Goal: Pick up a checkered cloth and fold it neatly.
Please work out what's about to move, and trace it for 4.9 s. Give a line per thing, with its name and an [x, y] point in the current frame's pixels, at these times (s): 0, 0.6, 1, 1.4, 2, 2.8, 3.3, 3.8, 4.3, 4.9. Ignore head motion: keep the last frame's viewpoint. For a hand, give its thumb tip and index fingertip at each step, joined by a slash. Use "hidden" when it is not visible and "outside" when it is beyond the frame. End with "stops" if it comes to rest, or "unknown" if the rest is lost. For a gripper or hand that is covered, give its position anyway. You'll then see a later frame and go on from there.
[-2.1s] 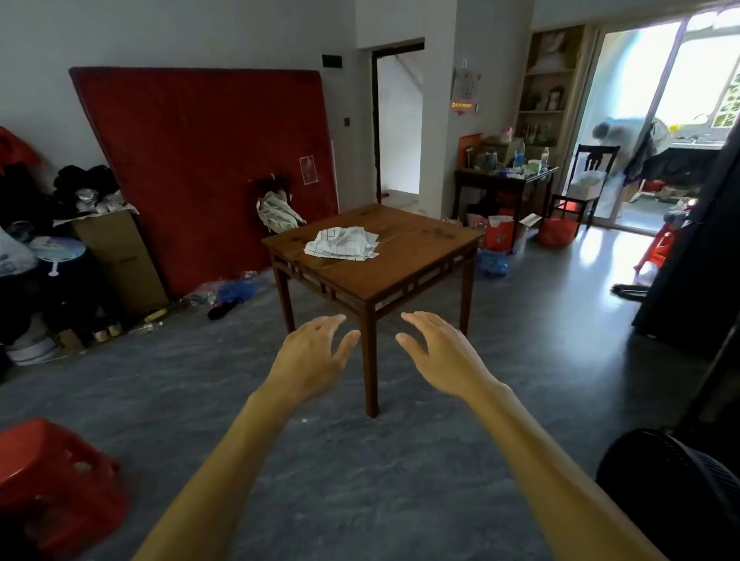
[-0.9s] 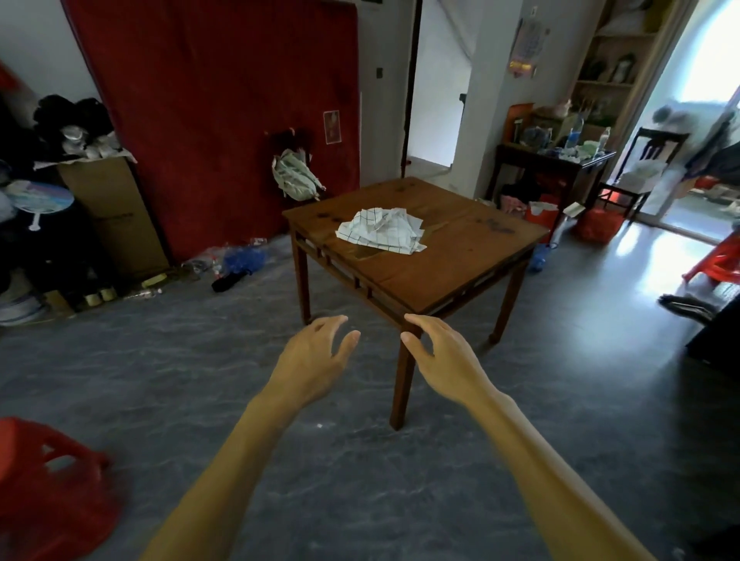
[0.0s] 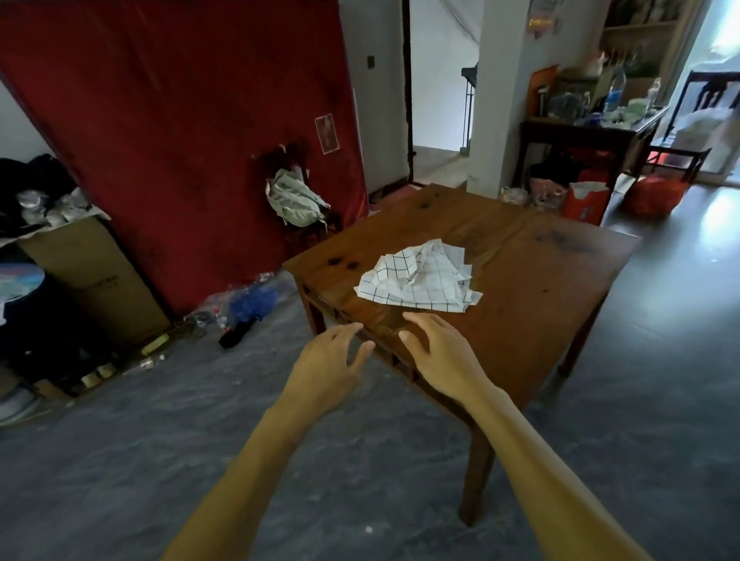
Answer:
white checkered cloth: [425, 272] [425, 272] [425, 272] [425, 272] [420, 269] [424, 240] [455, 232] [499, 195] [498, 190] [459, 278]
left hand: [371, 339]/[359, 319] [352, 253]/[353, 244] [369, 236]/[373, 231] [402, 227]/[404, 224] [411, 239]/[417, 231] [419, 193]/[419, 196] [437, 182]/[442, 183] [496, 133]/[504, 130] [460, 174]/[468, 167] [406, 267]/[411, 268]
right hand: [403, 329]/[404, 310] [384, 263]/[391, 255] [391, 247]/[399, 243] [418, 237]/[423, 236] [427, 251]/[425, 257] [446, 220]/[445, 221] [500, 195]/[502, 194] [580, 150]/[586, 157] [543, 188]/[547, 193] [468, 312]/[471, 315]

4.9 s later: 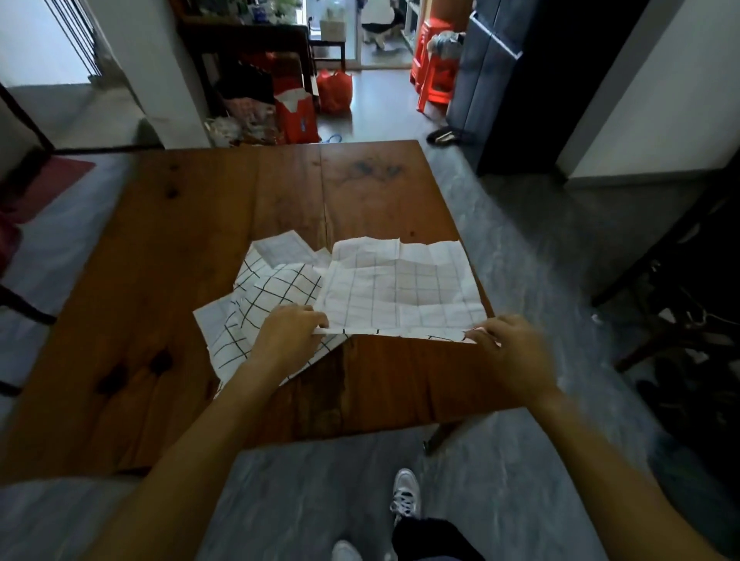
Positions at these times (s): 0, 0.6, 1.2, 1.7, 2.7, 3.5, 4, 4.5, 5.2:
white checkered cloth: [400, 291] [414, 327] [409, 316] [410, 313] [406, 317] stops
left hand: [324, 327]/[328, 322] [347, 301]/[347, 302] [354, 272]/[349, 257] [395, 331]/[387, 318] [365, 343]/[353, 316] [394, 331]/[391, 309] [386, 333]/[377, 307] [375, 328]/[364, 307] [393, 364]/[389, 362]
right hand: [472, 334]/[474, 334] [473, 322]/[489, 333] [450, 285]/[458, 285] [412, 328]/[415, 312] [412, 348]/[422, 326] [401, 336]/[407, 314] [423, 341]/[435, 322] [409, 335]/[416, 315] [411, 361]/[413, 342]

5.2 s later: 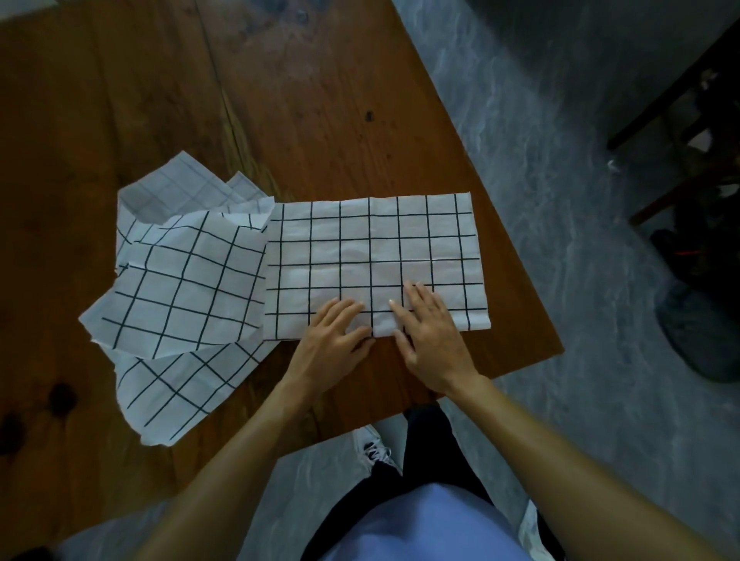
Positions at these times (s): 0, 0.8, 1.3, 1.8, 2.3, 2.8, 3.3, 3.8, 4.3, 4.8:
white checkered cloth: [373, 266] [375, 262] [350, 264] [382, 309] [359, 273] [360, 263] [380, 223] [350, 271] [352, 266] [373, 249]
left hand: [370, 338]/[366, 330] [354, 314]/[353, 310] [343, 276]/[337, 260] [332, 255]/[338, 207] [310, 207]/[320, 221] [284, 219]/[292, 215] [252, 290]/[249, 287] [268, 176]/[284, 181] [250, 179]/[258, 168] [252, 169]/[262, 160]
right hand: [395, 327]/[393, 296] [390, 314]/[382, 290] [357, 262]/[362, 248] [420, 259]/[368, 230] [425, 180]/[389, 164] [377, 92]/[372, 133] outside/[378, 15] [355, 169]/[366, 173] [441, 140]/[457, 146] [463, 129]/[476, 129]

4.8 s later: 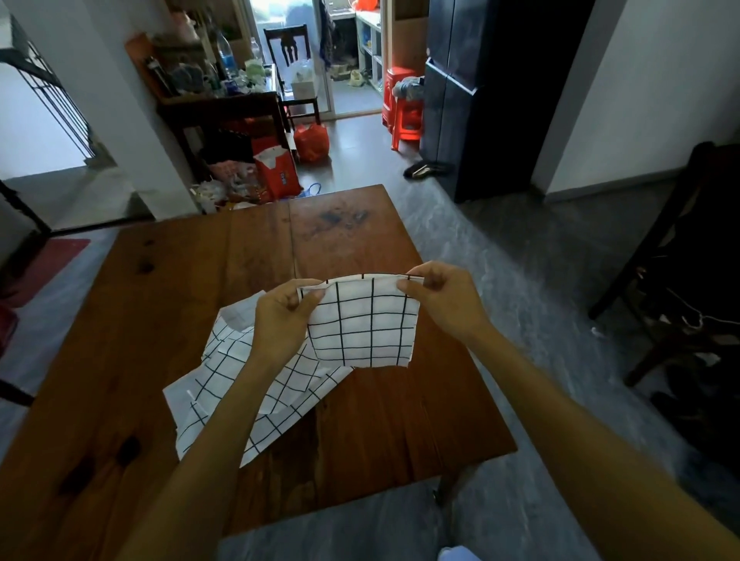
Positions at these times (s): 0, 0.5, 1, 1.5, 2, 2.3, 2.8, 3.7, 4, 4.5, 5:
white checkered cloth: [363, 323] [363, 321] [369, 331] [377, 338] [365, 337] [361, 340] [373, 324] [393, 331] [379, 343] [363, 315] [387, 330]
left hand: [320, 288]/[325, 285] [317, 288]/[324, 279] [338, 292]/[347, 282] [348, 294]/[358, 283] [337, 299]/[346, 300] [337, 296]/[347, 297] [327, 322]/[333, 322] [338, 316]/[335, 308] [366, 292]/[365, 302] [329, 284]/[334, 283] [372, 283]/[368, 272]
right hand: [400, 280]/[404, 280] [403, 279]/[406, 278] [381, 290]/[384, 262] [354, 288]/[354, 276] [362, 273]/[363, 279] [350, 273]/[349, 278] [373, 254]/[369, 260] [385, 272]/[381, 278] [368, 284]/[370, 280] [391, 283]/[391, 282] [375, 279]/[375, 278]

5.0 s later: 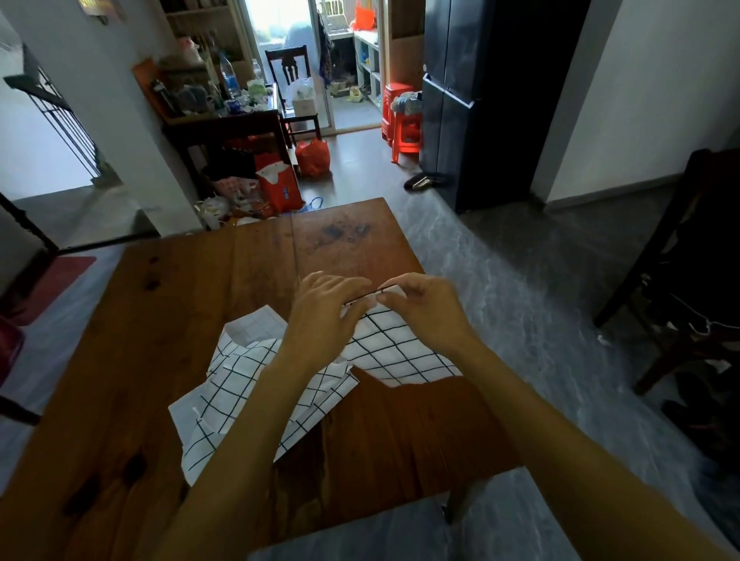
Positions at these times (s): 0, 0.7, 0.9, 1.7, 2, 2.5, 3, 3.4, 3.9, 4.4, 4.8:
white checkered cloth: [391, 344] [381, 323] [404, 323] [392, 312] [400, 340] [370, 344] [389, 343] [392, 336] [395, 339] [399, 336] [392, 340]
left hand: [375, 297]/[371, 287] [358, 295]/[348, 272] [344, 319]/[326, 285] [348, 320]/[352, 311] [341, 320]/[347, 305] [343, 303]/[356, 298] [368, 307]/[370, 303] [360, 302]/[368, 303] [360, 306]/[361, 291] [374, 306]/[371, 288] [380, 288]/[381, 292]
right hand: [378, 294]/[377, 293] [390, 302]/[395, 305] [417, 302]/[403, 291] [420, 307]/[416, 290] [427, 302]/[418, 301] [432, 335]/[403, 330] [392, 298]/[385, 303] [405, 286]/[396, 290] [418, 281]/[413, 285] [414, 289]/[406, 288] [406, 293]/[399, 293]

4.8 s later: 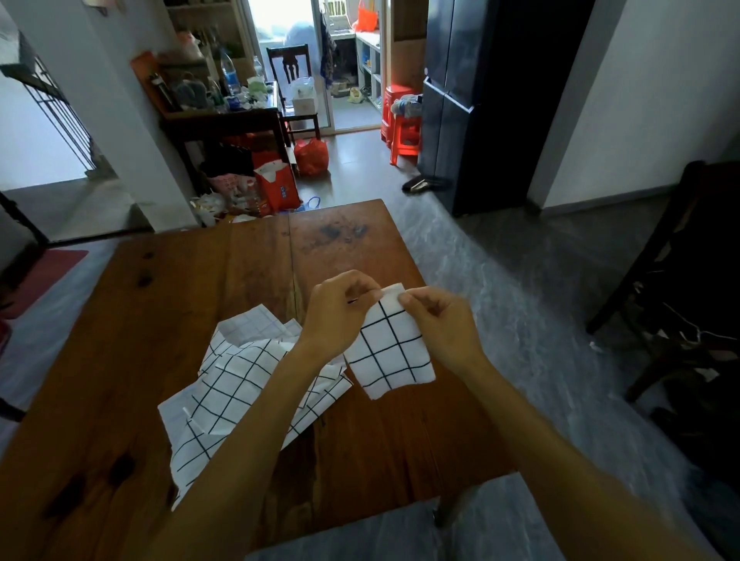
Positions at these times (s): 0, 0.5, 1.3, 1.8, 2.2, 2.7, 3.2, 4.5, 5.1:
white checkered cloth: [388, 344] [388, 343] [379, 345] [375, 334] [359, 343] [356, 340] [347, 379] [694, 350] [573, 227]
left hand: [377, 291]/[379, 295] [374, 281]/[380, 286] [380, 295]/[385, 305] [359, 281]/[366, 286] [366, 296]/[372, 301] [327, 321]/[315, 335] [318, 361]/[322, 353] [669, 336]/[658, 320] [557, 219]/[551, 212]
right hand: [403, 296]/[397, 296] [399, 301]/[396, 309] [404, 313]/[401, 303] [412, 335]/[409, 346] [404, 334]/[407, 312] [382, 315]/[380, 330] [372, 359]/[367, 358] [719, 346]/[716, 323] [591, 218]/[591, 206]

